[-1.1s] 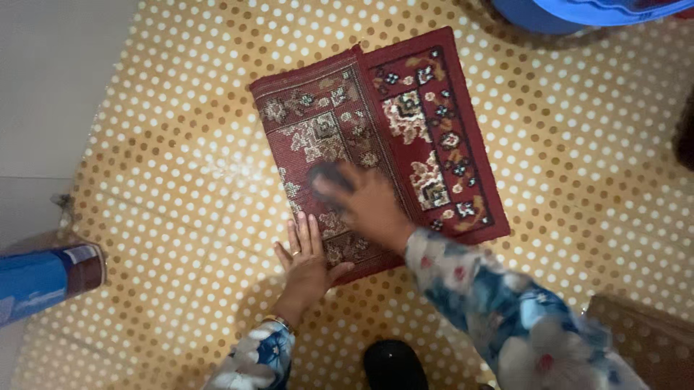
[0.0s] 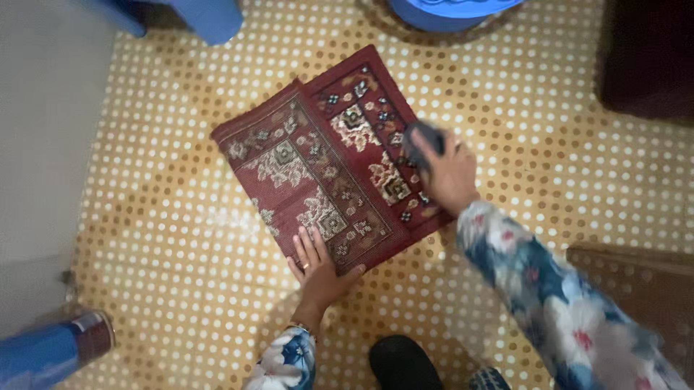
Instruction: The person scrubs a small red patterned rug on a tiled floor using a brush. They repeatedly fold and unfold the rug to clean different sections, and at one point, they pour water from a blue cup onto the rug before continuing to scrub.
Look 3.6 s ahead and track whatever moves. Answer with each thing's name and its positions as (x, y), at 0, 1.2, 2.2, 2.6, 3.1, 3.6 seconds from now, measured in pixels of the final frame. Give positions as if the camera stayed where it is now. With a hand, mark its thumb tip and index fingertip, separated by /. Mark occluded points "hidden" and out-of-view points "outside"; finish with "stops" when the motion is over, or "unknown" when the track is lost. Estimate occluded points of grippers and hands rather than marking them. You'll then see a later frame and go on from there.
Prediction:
small red patterned rug: (334, 163) (334, 163) (334, 163) (347, 162) (350, 164) (343, 165)
black scrub brush with white bristles: (424, 145) (356, 102) (386, 223) (380, 249) (394, 183) (424, 170)
left hand: (365, 270)/(310, 227) (363, 261)/(309, 223) (364, 265)/(315, 219) (379, 270)/(338, 217) (357, 255)/(334, 219) (295, 200)/(279, 193)
right hand: (424, 169)/(414, 134) (372, 127)/(343, 92) (378, 222)/(391, 194) (389, 253)/(385, 225) (394, 202)/(401, 165) (417, 199)/(434, 152)

